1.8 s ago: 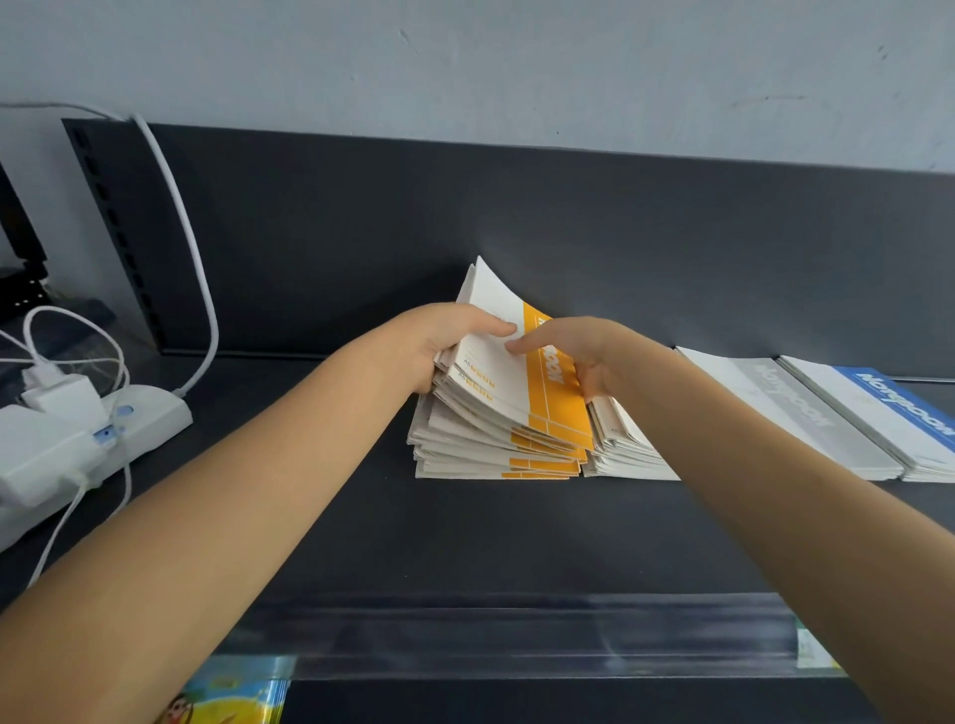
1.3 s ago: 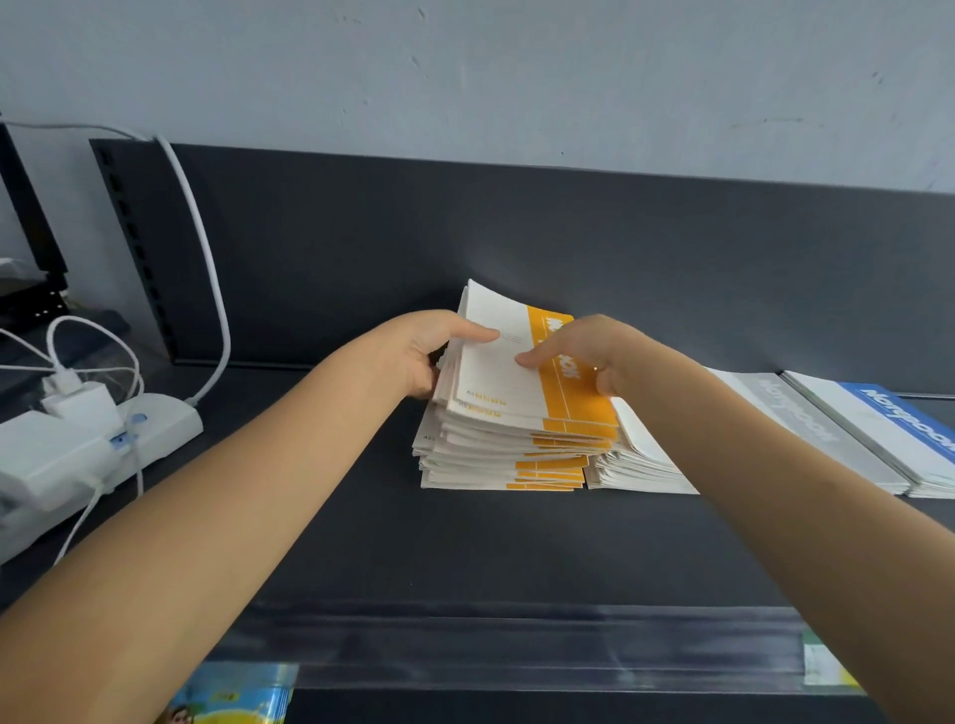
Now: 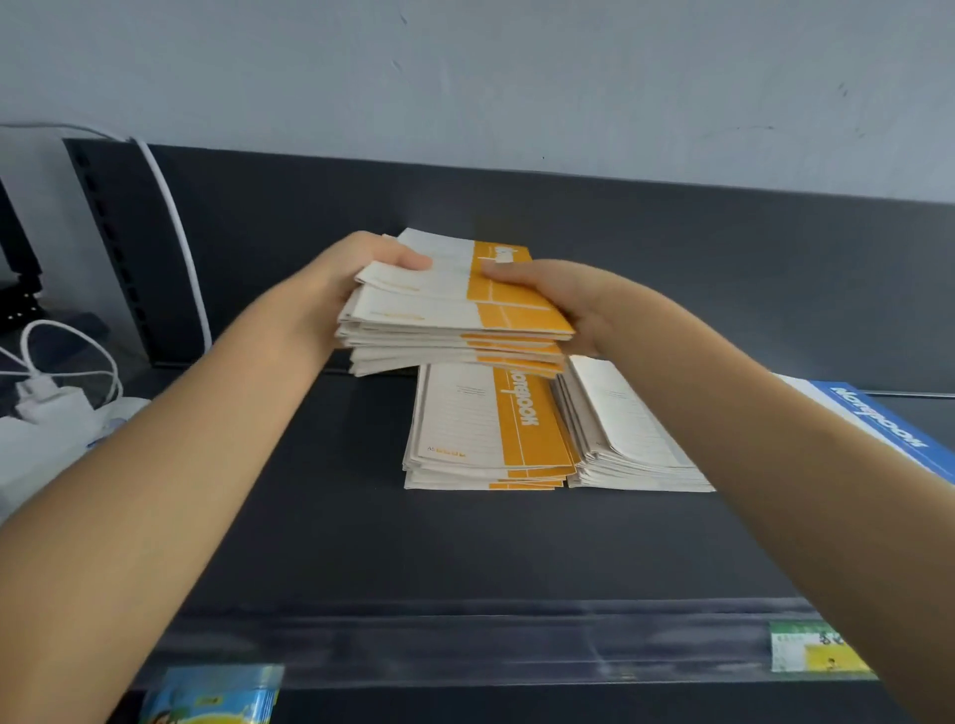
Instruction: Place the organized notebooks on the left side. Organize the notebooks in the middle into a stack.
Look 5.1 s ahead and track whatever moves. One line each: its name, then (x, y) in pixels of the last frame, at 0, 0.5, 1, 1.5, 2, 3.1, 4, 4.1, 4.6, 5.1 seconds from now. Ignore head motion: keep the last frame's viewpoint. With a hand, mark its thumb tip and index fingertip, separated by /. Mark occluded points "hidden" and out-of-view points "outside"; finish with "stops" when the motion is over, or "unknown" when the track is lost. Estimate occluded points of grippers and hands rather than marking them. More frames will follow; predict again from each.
stack of orange and white notebooks: (455, 302) (302, 394) (301, 320) (292, 329) (309, 321) (321, 390) (300, 398) stops
stack of orange and white notebooks: (488, 424) (488, 424) (488, 424) (488, 424) (488, 424) (488, 424) (486, 415) (487, 414) (480, 330) (486, 325)
left hand: (424, 270)/(438, 286) (281, 392)/(291, 387) (302, 323)/(274, 266) (289, 266)/(291, 262) (307, 259)/(313, 259) (329, 332)/(293, 365) (491, 376)/(440, 360) (481, 368)/(431, 354) (457, 331)/(450, 290) (471, 308)/(453, 275)
right hand: (477, 276)/(483, 301) (310, 384)/(344, 375) (329, 342)/(387, 293) (308, 314)/(362, 290) (332, 326)/(361, 298) (357, 340)/(393, 322) (478, 390)/(510, 384) (478, 387)/(511, 382) (471, 299)/(534, 298) (493, 317)/(510, 297)

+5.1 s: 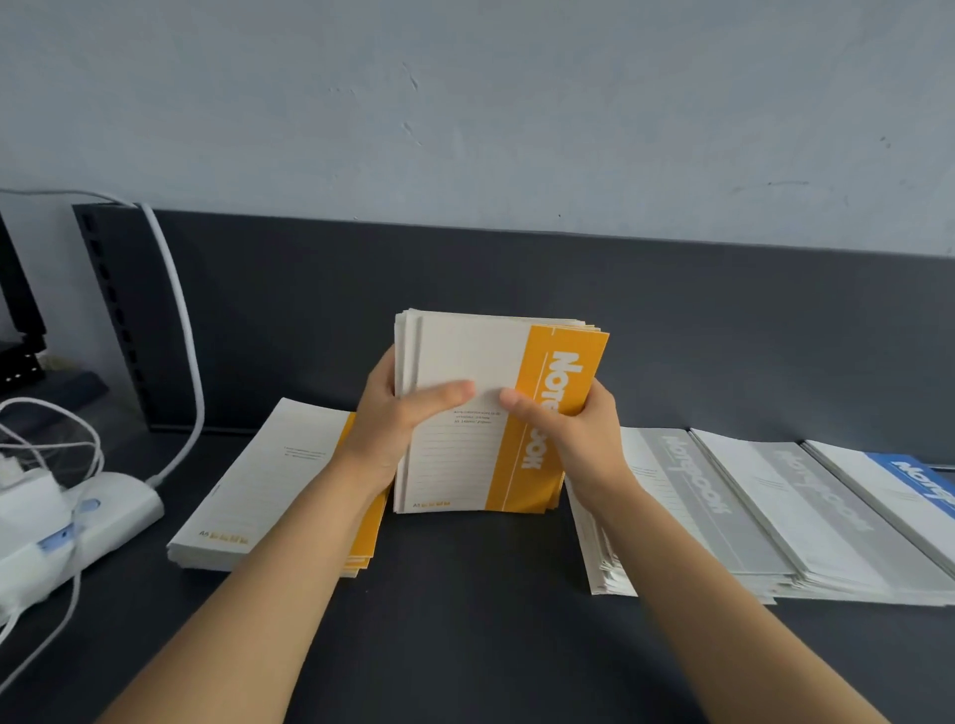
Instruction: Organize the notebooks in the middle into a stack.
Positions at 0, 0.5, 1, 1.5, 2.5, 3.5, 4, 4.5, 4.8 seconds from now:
stack of orange and white notebooks: (492, 413) (499, 410) (501, 395) (499, 404) (496, 400) (485, 477) (488, 492) (483, 491) (483, 442)
left hand: (477, 387)/(459, 344) (484, 383)/(469, 341) (481, 364)/(466, 331) (480, 387)/(473, 357) (486, 372)/(461, 349) (470, 437)/(437, 433) (475, 449)/(450, 418) (471, 461)/(448, 439) (462, 419)/(467, 379)
right hand: (502, 395)/(522, 368) (502, 387)/(531, 352) (495, 374)/(516, 342) (486, 400)/(511, 372) (493, 391)/(517, 365) (474, 464)/(511, 429) (484, 466)/(522, 439) (502, 440)/(530, 425) (522, 392)/(555, 394)

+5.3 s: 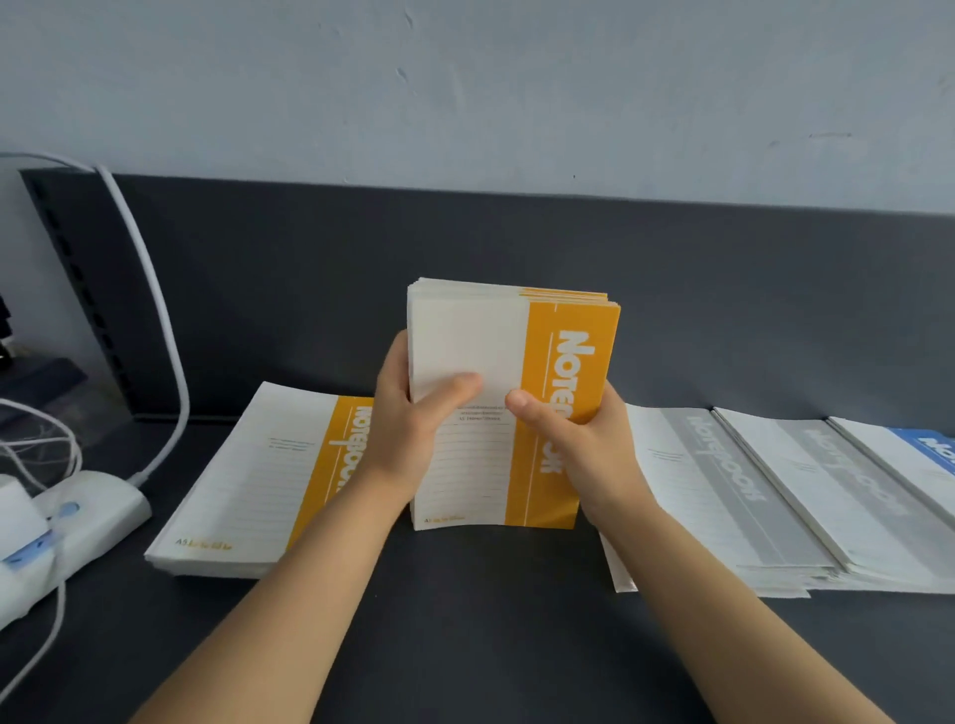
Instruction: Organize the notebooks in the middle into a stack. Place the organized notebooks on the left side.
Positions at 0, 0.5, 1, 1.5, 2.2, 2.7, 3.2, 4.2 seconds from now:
stack of orange and white notebooks: (507, 406) (506, 397) (481, 482) (431, 478) stops
stack of gray and white notebooks: (704, 490) (704, 490) (704, 490) (731, 504) (712, 491) (751, 405) (766, 416) (655, 492)
left hand: (486, 371)/(459, 321) (499, 371)/(456, 337) (495, 437)/(436, 451) (683, 446)/(622, 468) (682, 460)/(628, 440) (685, 394)/(680, 363) (760, 354)/(697, 331) (616, 419)/(575, 391)
right hand: (513, 401)/(530, 364) (501, 395)/(545, 359) (618, 419)/(643, 397) (701, 486)/(759, 471) (697, 474)/(707, 441) (720, 408)/(711, 385) (728, 400)/(726, 357) (694, 441)/(694, 412)

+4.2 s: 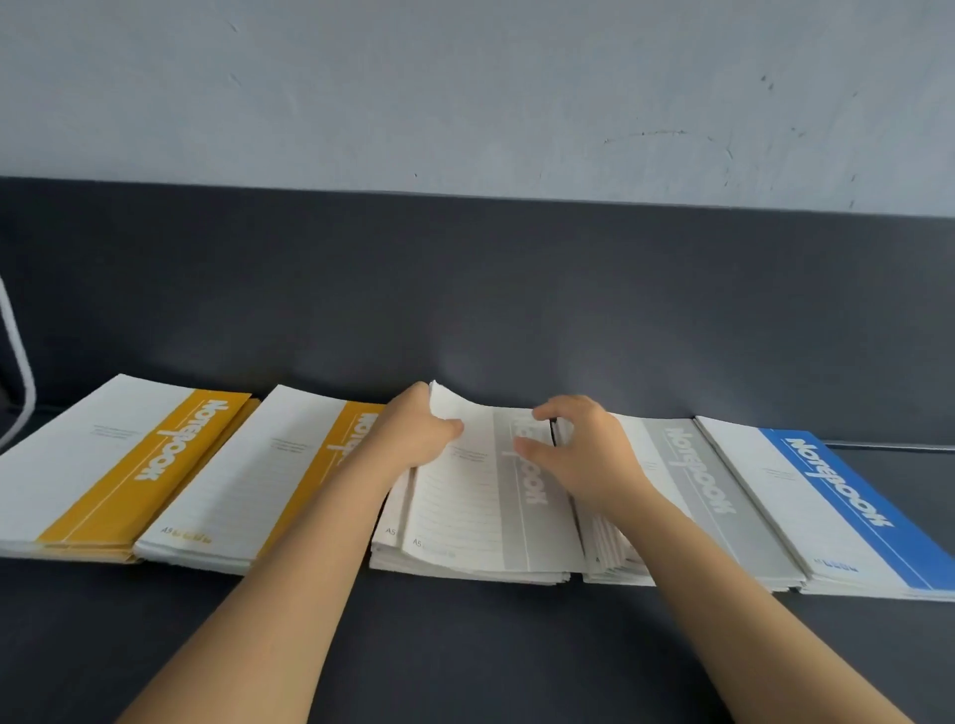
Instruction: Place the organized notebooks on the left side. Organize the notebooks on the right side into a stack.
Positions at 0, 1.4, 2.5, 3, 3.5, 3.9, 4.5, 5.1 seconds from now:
stack of gray and white notebooks: (480, 487) (401, 471) stops
stack of gray and white notebooks: (686, 496) (663, 493) (730, 405) (695, 417) (648, 493) (676, 497) stops
stack of blue and white notebooks: (821, 505) (821, 505) (821, 505) (821, 505) (821, 505) (808, 502) (821, 422) (853, 409)
left hand: (457, 414)/(431, 387) (645, 443)/(598, 423) (718, 363)/(682, 352) (666, 365)/(624, 356) (624, 443)/(570, 426) (808, 483)/(795, 491) (829, 422)/(817, 383) (883, 415)/(816, 393)
right hand: (517, 436)/(531, 407) (681, 466)/(712, 468) (712, 393)/(720, 362) (685, 422)/(687, 390) (719, 409)/(726, 404) (842, 460)/(856, 473) (879, 400)/(848, 411) (884, 412)/(855, 391)

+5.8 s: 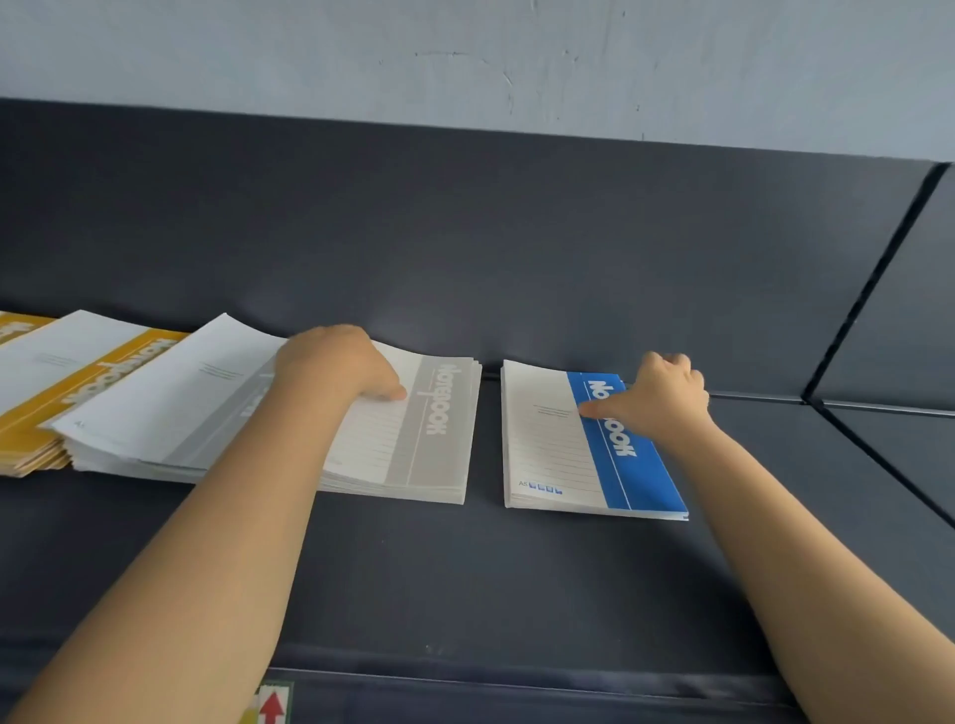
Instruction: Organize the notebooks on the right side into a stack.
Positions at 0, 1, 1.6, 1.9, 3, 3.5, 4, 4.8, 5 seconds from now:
stack of gray and white notebooks: (400, 421) (493, 281) (820, 355) (818, 356) (798, 452) (798, 452) (798, 452) (786, 449) (778, 448)
stack of blue and white notebooks: (583, 439) (589, 439) (589, 439) (589, 439) (587, 436) (574, 339) (573, 346) (521, 430) (527, 432)
left hand: (402, 389)/(352, 359) (470, 263)/(476, 269) (784, 371)/(741, 319) (814, 339)/(749, 319) (583, 432)/(540, 414) (587, 358)/(554, 311) (579, 333)/(560, 312) (496, 395)/(497, 413) (504, 399)/(503, 417)
right hand: (577, 404)/(631, 385) (518, 290)/(517, 315) (790, 384)/(795, 351) (783, 362)/(780, 342) (688, 396)/(699, 399) (572, 350)/(603, 322) (577, 360)/(611, 337) (761, 436)/(833, 445) (743, 445)/(808, 441)

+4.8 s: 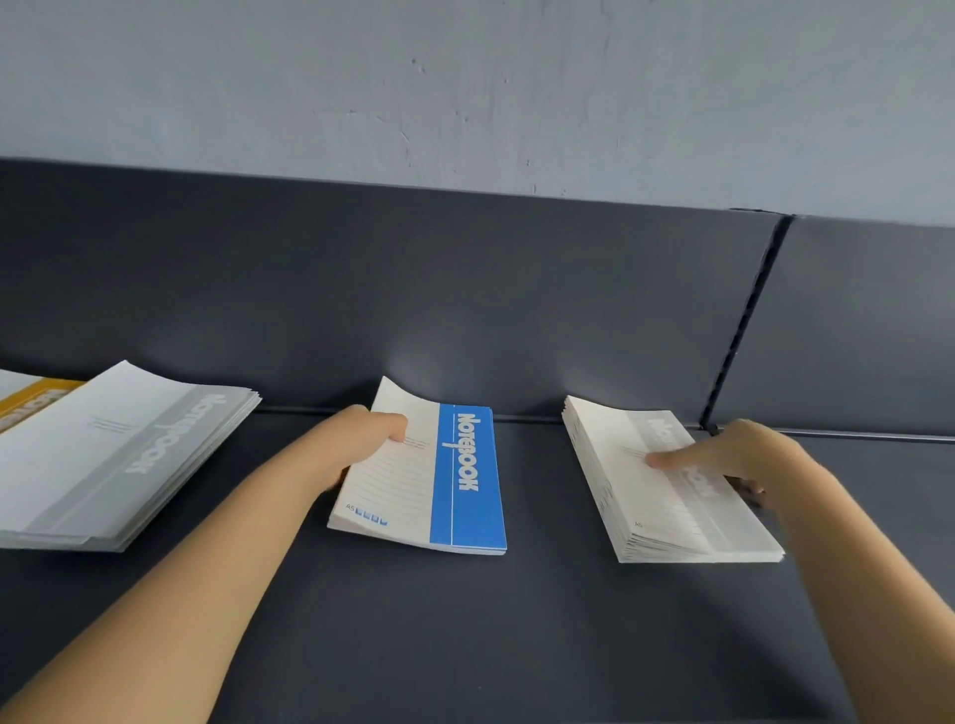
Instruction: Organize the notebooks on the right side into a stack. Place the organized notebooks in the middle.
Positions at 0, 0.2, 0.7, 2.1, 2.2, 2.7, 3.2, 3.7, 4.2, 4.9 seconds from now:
stack of gray and white notebooks: (107, 451) (107, 451) (107, 451) (200, 453) (207, 452) (226, 439) (305, 373) (311, 385) (336, 445) (360, 461)
stack of gray and white notebooks: (664, 479) (659, 478) (607, 480) (619, 475) stops
stack of blue and white notebooks: (425, 470) (433, 471) (451, 469) (458, 477) stops
left hand: (399, 436)/(402, 454) (407, 440)/(409, 457) (423, 439)/(424, 452) (96, 444)/(63, 399) (91, 444)/(60, 403) (113, 425)/(100, 404) (202, 387)/(196, 328) (149, 352)/(216, 344) (246, 419)/(255, 437) (275, 426)/(280, 444)
right hand: (645, 467)/(711, 471) (629, 476)/(694, 468) (581, 475)/(637, 465) (134, 433)/(176, 435) (136, 430)/(184, 434) (142, 444)/(163, 432) (177, 384)/(232, 346) (204, 388)/(239, 366) (261, 417)/(344, 402) (381, 432)/(397, 448)

